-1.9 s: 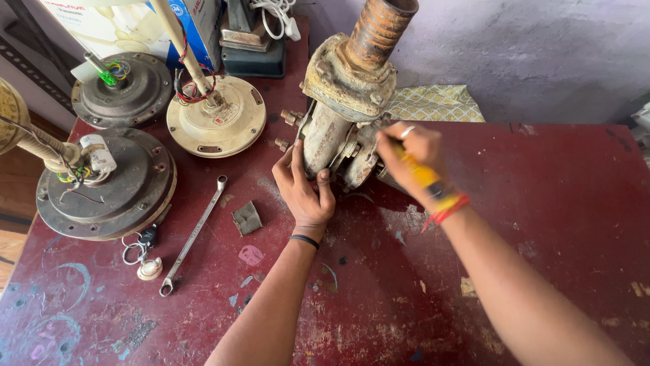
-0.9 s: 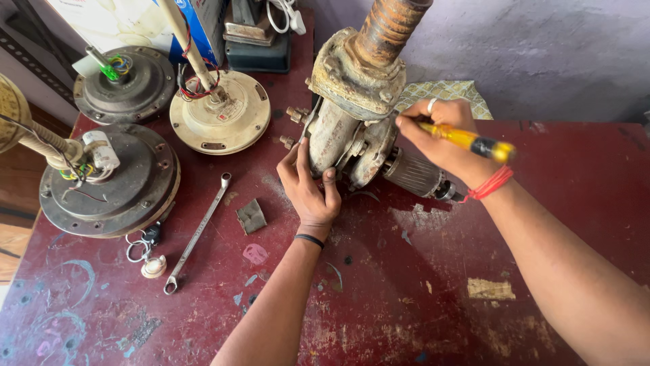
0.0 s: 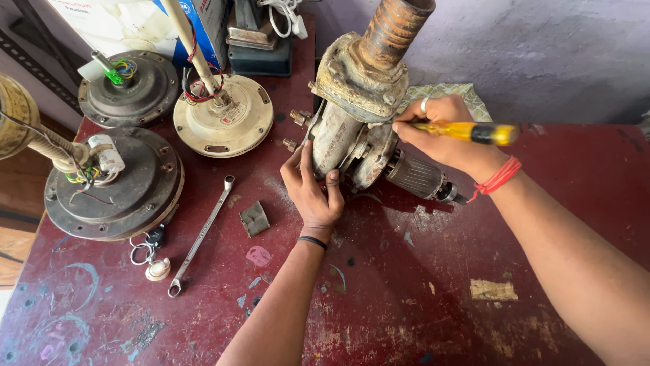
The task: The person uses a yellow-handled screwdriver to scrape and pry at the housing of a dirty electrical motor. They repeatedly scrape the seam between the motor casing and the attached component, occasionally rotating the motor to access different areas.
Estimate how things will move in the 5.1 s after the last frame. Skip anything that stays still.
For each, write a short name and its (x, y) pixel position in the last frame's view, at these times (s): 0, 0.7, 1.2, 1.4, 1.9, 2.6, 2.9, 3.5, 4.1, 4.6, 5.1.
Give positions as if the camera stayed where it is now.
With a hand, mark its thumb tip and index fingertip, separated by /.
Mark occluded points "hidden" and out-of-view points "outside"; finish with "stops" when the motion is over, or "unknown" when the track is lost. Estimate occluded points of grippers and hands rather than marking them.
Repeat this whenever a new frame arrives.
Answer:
yellow-handled screwdriver: (447, 129) (401, 205) (413, 175) (409, 217) (342, 220) hidden hidden hidden hidden hidden hidden
left hand: (334, 168)/(305, 141) (333, 166)/(304, 139) (334, 170)/(305, 144) (324, 168)/(294, 153) (359, 203)/(360, 171) (337, 195)/(351, 175) (349, 187)/(360, 162) (339, 192)/(354, 168) (349, 169)/(361, 158) (381, 150)/(380, 146) (384, 161)/(383, 157)
right hand: (399, 124)/(399, 122) (380, 159)/(383, 148) (387, 153)/(388, 146) (395, 171)/(399, 161) (420, 176)/(429, 160) (390, 209)/(390, 205) stops

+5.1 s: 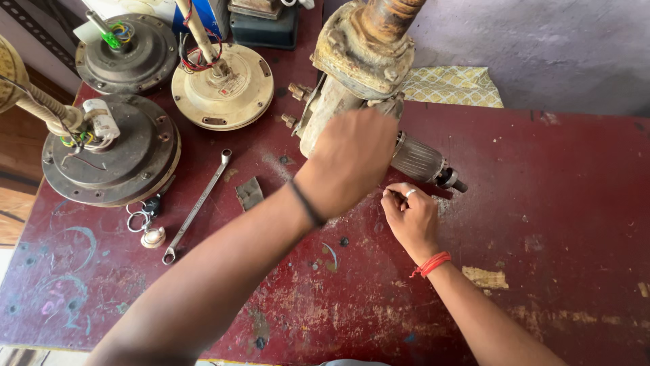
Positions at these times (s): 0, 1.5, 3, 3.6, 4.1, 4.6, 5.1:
yellow-handled screwdriver: hidden hidden (447, 32) (435, 35) (434, 31) (432, 34) (426, 39)
left hand: (381, 142)/(380, 138) (361, 161)/(361, 133) (362, 59)/(337, 22) stops
right hand: (387, 191)/(388, 189) (390, 189)/(391, 187) (403, 78)/(411, 77) (402, 84)/(406, 79) (401, 86)/(404, 83) (404, 84)/(402, 80) (406, 82)/(405, 79)

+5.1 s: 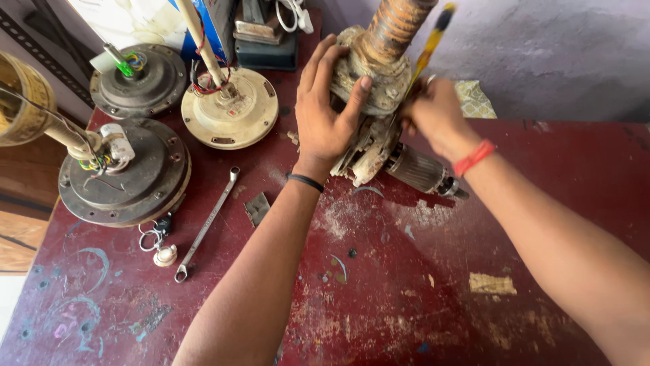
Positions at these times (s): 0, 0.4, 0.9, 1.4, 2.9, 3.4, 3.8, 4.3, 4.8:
yellow-handled screwdriver: (424, 60) (429, 52) (415, 56) (422, 52) (423, 65) (420, 64) (432, 69) (442, 66) (435, 65)
dirty pump motor with rusty pipe: (368, 107) (370, 109) (371, 110) (372, 112) (370, 125) (364, 133) stops
left hand: (368, 80)/(344, 47) (369, 81)/(345, 50) (369, 82)/(346, 50) (370, 82)/(345, 50) (359, 115)/(337, 79) (348, 132)/(327, 99) stops
right hand: (407, 99)/(405, 96) (410, 90)/(404, 90) (407, 88)/(401, 89) (409, 91)/(402, 93) (405, 108)/(400, 104) (403, 124)/(394, 114) (407, 124)/(399, 119) (410, 118)/(403, 115) (405, 116)/(398, 108)

